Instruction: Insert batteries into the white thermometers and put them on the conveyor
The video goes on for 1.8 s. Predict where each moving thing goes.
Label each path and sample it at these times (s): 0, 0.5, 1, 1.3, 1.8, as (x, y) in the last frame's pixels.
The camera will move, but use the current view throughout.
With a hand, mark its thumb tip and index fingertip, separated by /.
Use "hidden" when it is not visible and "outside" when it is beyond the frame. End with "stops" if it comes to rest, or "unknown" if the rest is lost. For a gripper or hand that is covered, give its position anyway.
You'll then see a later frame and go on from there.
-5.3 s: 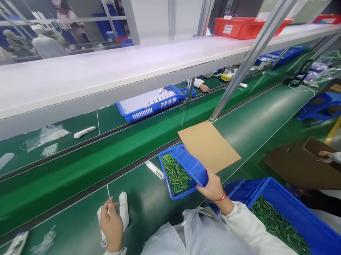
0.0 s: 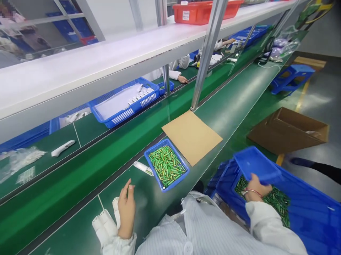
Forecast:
small blue scoop tray: (257, 165) (248, 189) hidden hidden hidden
white thermometer: (117, 211) (117, 211) (117, 211) (117, 211) (120, 217)
green battery: hidden hidden (152, 208) (142, 234) hidden
left hand: (131, 186)/(130, 180) (149, 184)/(151, 176) (153, 213)/(152, 206) (143, 246)/(143, 239) (132, 226)/(115, 223)

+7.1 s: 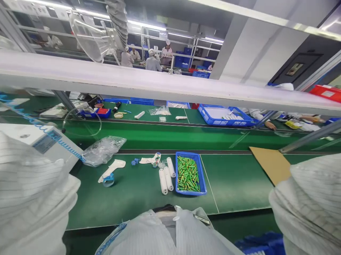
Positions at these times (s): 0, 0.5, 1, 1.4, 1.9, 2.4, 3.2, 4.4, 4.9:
white thermometer: hidden hidden (92, 140) (147, 153) (128, 141) (118, 140) (162, 144) (170, 129) (172, 126)
green battery: hidden hidden (254, 155) (178, 168) (166, 175) (155, 176) (170, 185) hidden hidden

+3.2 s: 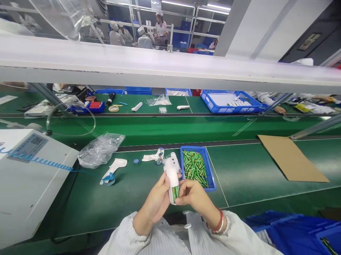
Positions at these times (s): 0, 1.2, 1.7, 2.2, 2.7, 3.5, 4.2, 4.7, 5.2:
white thermometer: (172, 178) (172, 123) (175, 119) (182, 127) stops
white thermometer: (175, 161) (175, 161) (175, 161) (175, 163) (169, 158) (163, 173) (157, 167) (160, 166) (150, 186)
green battery: hidden hidden hidden hidden (193, 163) (175, 170) (158, 176) (162, 176) hidden
left hand: (169, 175)/(176, 172) (172, 141)/(167, 136) (176, 145)/(178, 144) (173, 165)/(175, 161) (174, 151)/(174, 152) (161, 166)/(165, 169) (154, 159)/(159, 160) (157, 159)/(161, 160) (156, 186)/(152, 184)
right hand: (173, 203)/(181, 198) (185, 163)/(187, 167) (191, 168)/(190, 169) (192, 169)/(188, 169) (194, 166)/(195, 162) (165, 185)/(162, 181) (187, 166)/(184, 164) (183, 169)/(181, 172) (170, 199)/(167, 198)

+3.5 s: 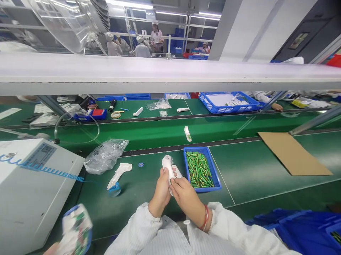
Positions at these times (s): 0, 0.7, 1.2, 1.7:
white thermometer: (169, 174) (163, 169) (165, 167) (156, 189)
green battery: (180, 170) (164, 177) (168, 177) hidden
left hand: (167, 167)/(170, 170) (159, 161)/(165, 162) (163, 161)/(166, 161) (162, 188)/(158, 187)
right hand: (172, 185)/(168, 182) (191, 167)/(188, 165) (188, 170)/(187, 172) (177, 200)/(174, 200)

